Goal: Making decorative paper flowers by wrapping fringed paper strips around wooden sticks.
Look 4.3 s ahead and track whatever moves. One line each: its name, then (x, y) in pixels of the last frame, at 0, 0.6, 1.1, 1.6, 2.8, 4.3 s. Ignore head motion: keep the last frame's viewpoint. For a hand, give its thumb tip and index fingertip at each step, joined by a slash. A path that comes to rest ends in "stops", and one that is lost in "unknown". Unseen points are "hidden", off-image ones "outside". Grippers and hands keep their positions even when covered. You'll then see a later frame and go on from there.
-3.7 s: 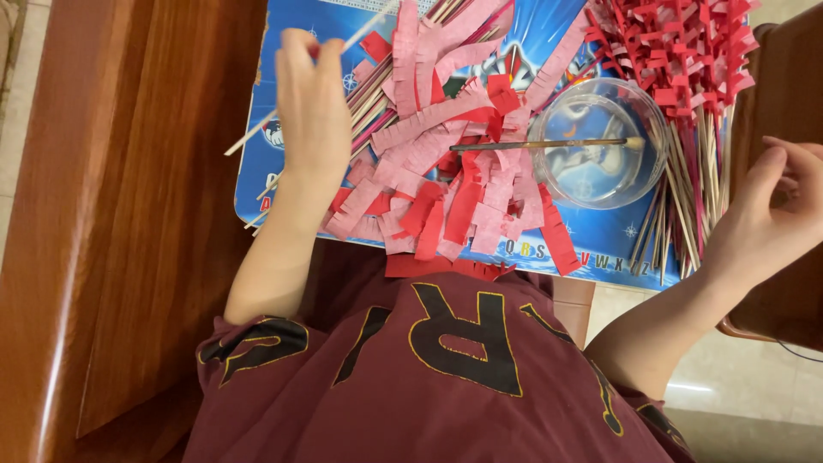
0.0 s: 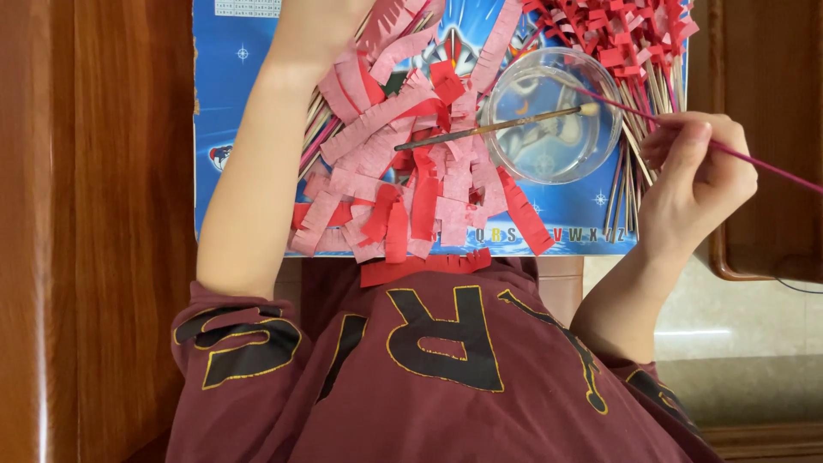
thin wooden stick with one magenta side: (720, 148) (680, 91) (673, 156) (651, 149) (604, 80) (591, 76)
pink and red fringed paper strip: hidden (578, 34) (597, 144) (556, 198) (596, 16) outside
right hand: (697, 118)/(665, 130) (660, 127)/(660, 89) (637, 116)/(643, 110) (604, 124)/(623, 118) (584, 158)/(601, 117) (573, 163)/(584, 123)

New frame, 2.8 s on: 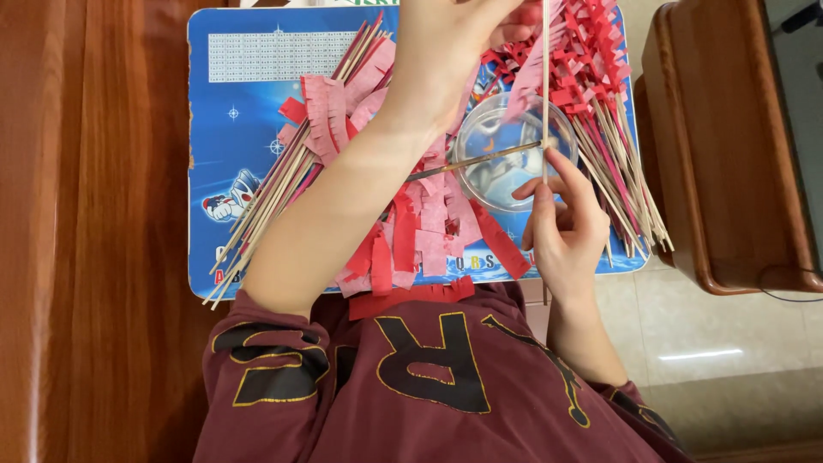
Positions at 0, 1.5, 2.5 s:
thin wooden stick with one magenta side: (545, 122) (532, 120) (522, 137)
pink and red fringed paper strip: (529, 71) (546, 54) (556, 78)
left hand: outside (518, 3)/(532, 1) (508, 3)/(523, 4)
right hand: (541, 189)/(550, 152) (533, 194)/(537, 158) (562, 174)/(562, 174)

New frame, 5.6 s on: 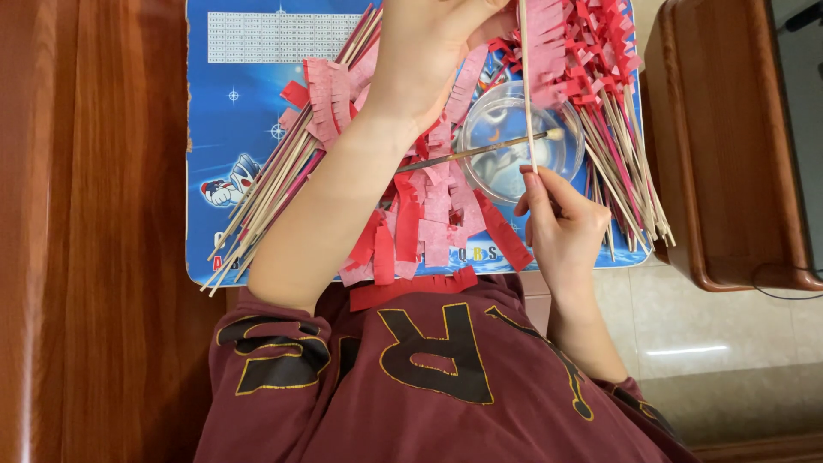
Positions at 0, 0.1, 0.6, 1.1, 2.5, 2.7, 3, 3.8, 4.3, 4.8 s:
thin wooden stick with one magenta side: (527, 103) (528, 103) (529, 103) (534, 105) (522, 107) (517, 109) (512, 113) (521, 119) (517, 122) (532, 129)
pink and red fringed paper strip: hidden (542, 41) (548, 45) (542, 76) (527, 89) (524, 78) (512, 75) (524, 70) stops
right hand: (530, 177)/(524, 167) (530, 176)/(524, 167) (528, 179)/(518, 171) (537, 191)/(513, 191) (520, 188)/(516, 177) (518, 188)/(509, 182) (520, 192)/(500, 186) (536, 191)/(517, 179) (521, 188)/(497, 174) (549, 186)/(513, 180)

